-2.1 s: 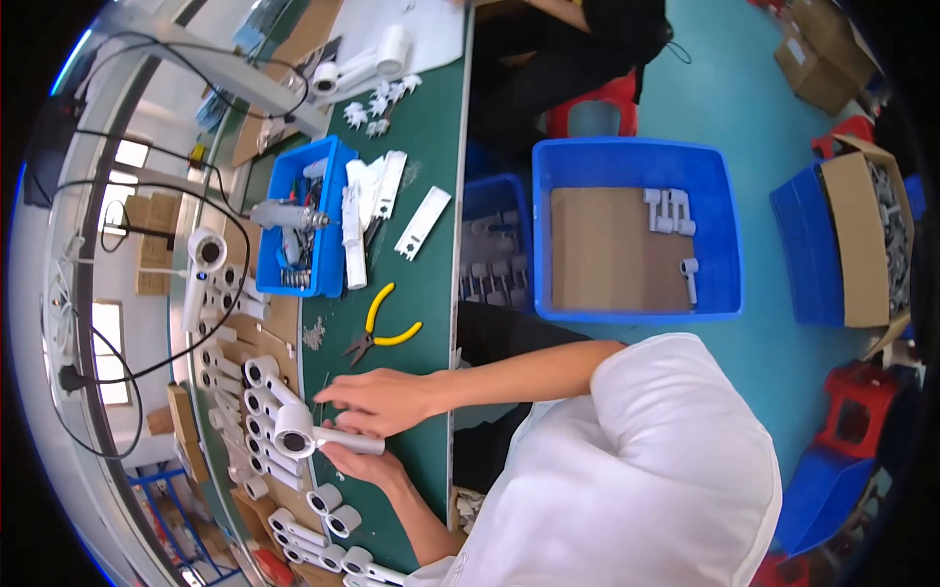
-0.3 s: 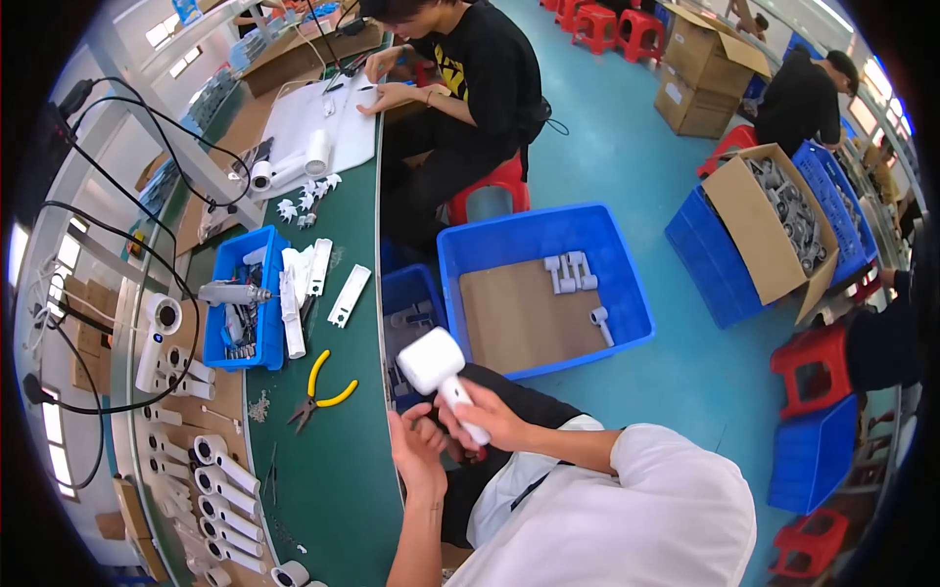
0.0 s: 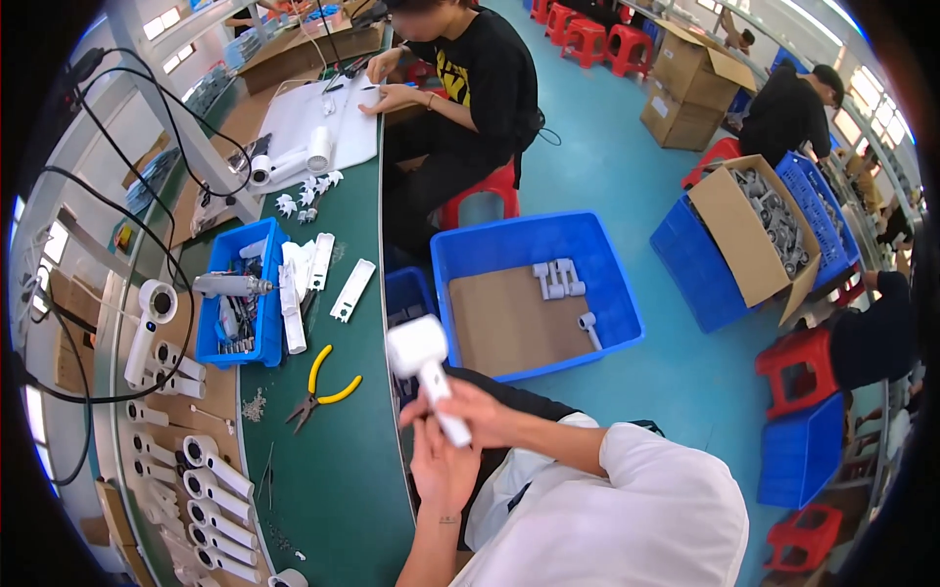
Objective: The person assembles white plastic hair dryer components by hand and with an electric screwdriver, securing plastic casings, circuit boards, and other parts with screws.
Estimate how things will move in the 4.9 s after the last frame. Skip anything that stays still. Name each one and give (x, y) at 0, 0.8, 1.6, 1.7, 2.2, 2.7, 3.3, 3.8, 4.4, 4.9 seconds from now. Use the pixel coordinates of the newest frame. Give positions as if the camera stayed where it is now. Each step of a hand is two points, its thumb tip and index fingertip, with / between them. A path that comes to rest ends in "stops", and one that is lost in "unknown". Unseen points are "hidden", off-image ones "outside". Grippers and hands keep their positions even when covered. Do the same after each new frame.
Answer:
white hair dryer body: (426, 367) (424, 345) (423, 332) (432, 317) (460, 293) (474, 302) (476, 302) (475, 307) (420, 343) (286, 414)
left hand: (419, 422)/(453, 399) (443, 421)/(452, 411) (441, 419)/(456, 413) (442, 419)/(456, 414) (443, 419)/(455, 413) (444, 421)/(458, 416) (444, 421)/(457, 416) (452, 416)/(464, 412) (435, 401)/(420, 386) (289, 441)/(301, 419)
right hand: (440, 409)/(419, 402) (448, 365)/(413, 358) (448, 352)/(414, 342) (455, 336)/(422, 328) (474, 301)/(449, 301) (487, 303)/(465, 308) (490, 305)/(470, 308) (490, 309)/(468, 312) (429, 374)/(415, 355) (299, 405)/(295, 412)

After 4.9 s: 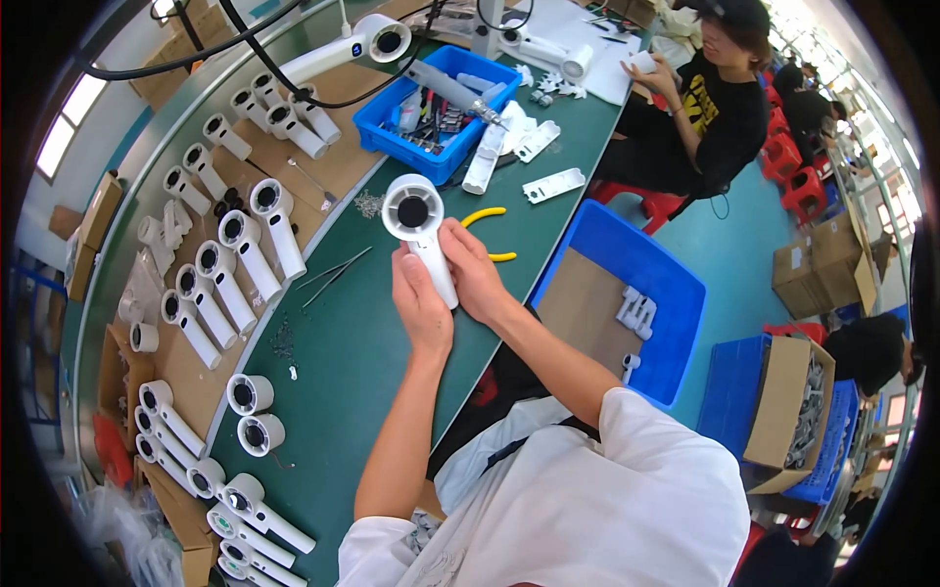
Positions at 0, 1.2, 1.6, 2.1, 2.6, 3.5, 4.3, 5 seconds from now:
white hair dryer body: (419, 232) (429, 221) (421, 229) (390, 264) (399, 254) (401, 251) (387, 247) (298, 287)
gray electric screwdriver: (452, 91) (452, 91) (452, 91) (452, 91) (452, 91) (452, 91) (452, 91) (474, 77)
left hand: (406, 257)/(426, 247) (454, 266)/(425, 242) (435, 267)/(426, 247) (406, 292)/(414, 283) (425, 294)/(411, 277) (410, 296)/(421, 280) (404, 290)/(414, 263) (277, 253)/(253, 240)
right hand: (439, 233)/(423, 237) (443, 229)/(414, 230) (447, 234)/(423, 232) (417, 267)/(400, 268) (416, 263)/(394, 260) (422, 255)/(400, 258) (424, 233)/(413, 238) (463, 83)/(459, 92)

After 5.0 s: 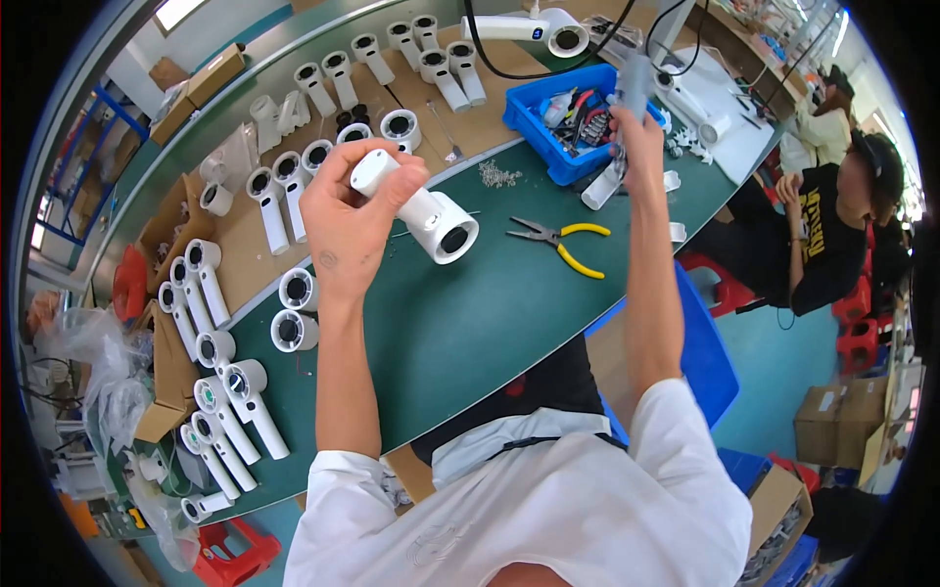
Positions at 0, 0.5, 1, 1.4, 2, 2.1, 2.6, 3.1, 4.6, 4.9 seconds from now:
gray electric screwdriver: (633, 106) (586, 47) (549, 79) (506, 85) (508, 79) (513, 81) (504, 85) (532, 84) (606, 86) (562, 94)
left hand: (417, 171)/(398, 149) (476, 227)/(453, 192) (477, 236)/(448, 190) (472, 230)/(441, 191) (462, 213)/(429, 191) (466, 216)/(430, 192) (469, 219)/(429, 191) (456, 211)/(424, 185) (485, 202)/(456, 185) (480, 221)/(446, 187)
right hand: (622, 105)/(614, 112) (679, 26)/outside (626, 22)/outside (615, 12)/(459, 35) (620, 32)/(464, 20) (626, 36)/(472, 19) (623, 42)/(464, 37) (644, 45)/(509, 17) (696, 32)/outside (678, 38)/(572, 4)

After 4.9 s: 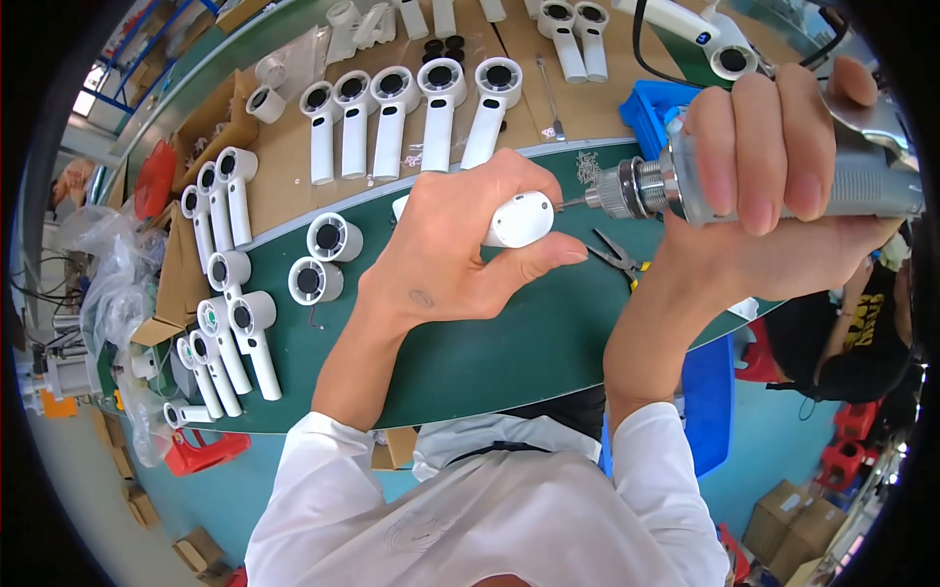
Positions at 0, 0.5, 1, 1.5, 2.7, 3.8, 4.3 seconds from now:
white hair dryer body: (515, 222) (521, 221) (519, 215) (515, 200) (528, 209) (544, 190) (504, 185)
gray electric screwdriver: (764, 179) (764, 177) (768, 185) (781, 166) (784, 189) (716, 115) (715, 131)
left hand: (575, 259)/(547, 201) (576, 248)/(542, 203) (565, 239)/(539, 196) (556, 226)/(549, 173) (557, 241)/(548, 190) (471, 197)/(460, 193) (488, 237)/(480, 213)

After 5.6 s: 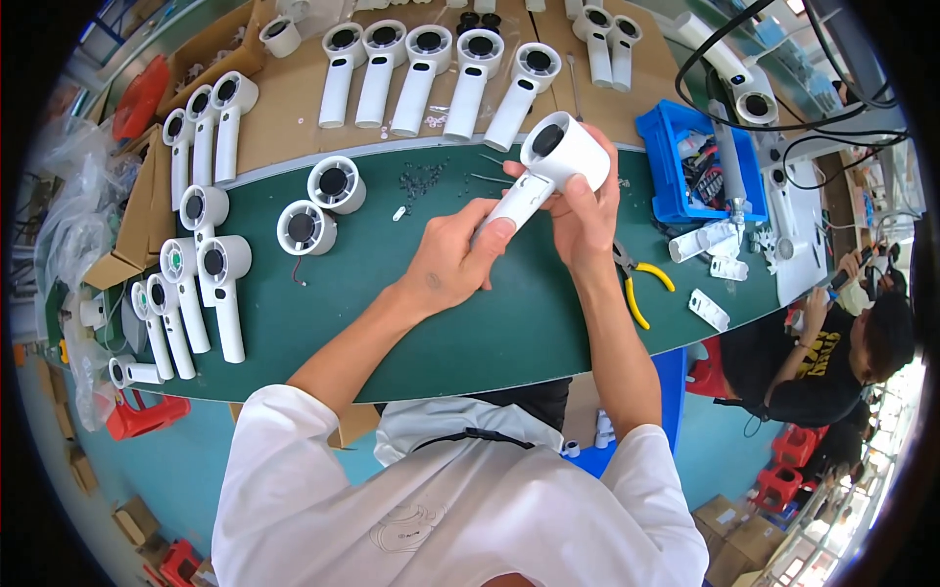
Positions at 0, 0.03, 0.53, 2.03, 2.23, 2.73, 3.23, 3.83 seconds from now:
white hair dryer body: (549, 170) (550, 171) (548, 166) (558, 163) (541, 170) (555, 161) (613, 161) (616, 165)
white plastic handle cover: hidden hidden hidden (511, 202) (503, 209) (495, 205) (483, 208) (482, 212)
left hand: (500, 216)/(497, 204) (504, 220)/(503, 212) (509, 225)/(501, 205) (507, 218)/(500, 202) (511, 221)/(509, 205) (504, 212)/(493, 204) (492, 225)/(475, 199) (490, 225)/(479, 198)
right hand: (579, 176)/(578, 123) (580, 176)/(578, 123) (573, 174)/(582, 119) (566, 166)/(581, 121) (546, 183)/(564, 127) (569, 171)/(581, 121) (658, 166)/(594, 123) (671, 182)/(629, 139)

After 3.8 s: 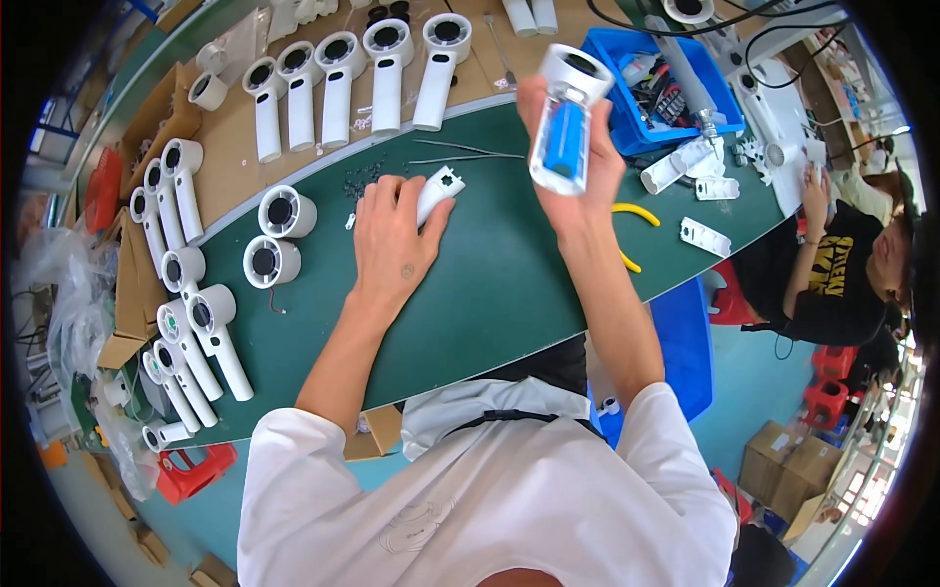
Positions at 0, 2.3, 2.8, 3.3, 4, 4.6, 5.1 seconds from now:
white hair dryer body: (567, 109) (804, 190) stops
white plastic handle cover: (433, 195) (396, 187) (402, 194) (434, 214) (431, 215) (440, 221) (442, 225)
left hand: (445, 206)/(426, 182) (354, 165)/(411, 146) (376, 179)/(415, 155) (396, 191)/(434, 177) (397, 194)/(430, 177) (413, 207)/(443, 184) (410, 209)/(448, 187)

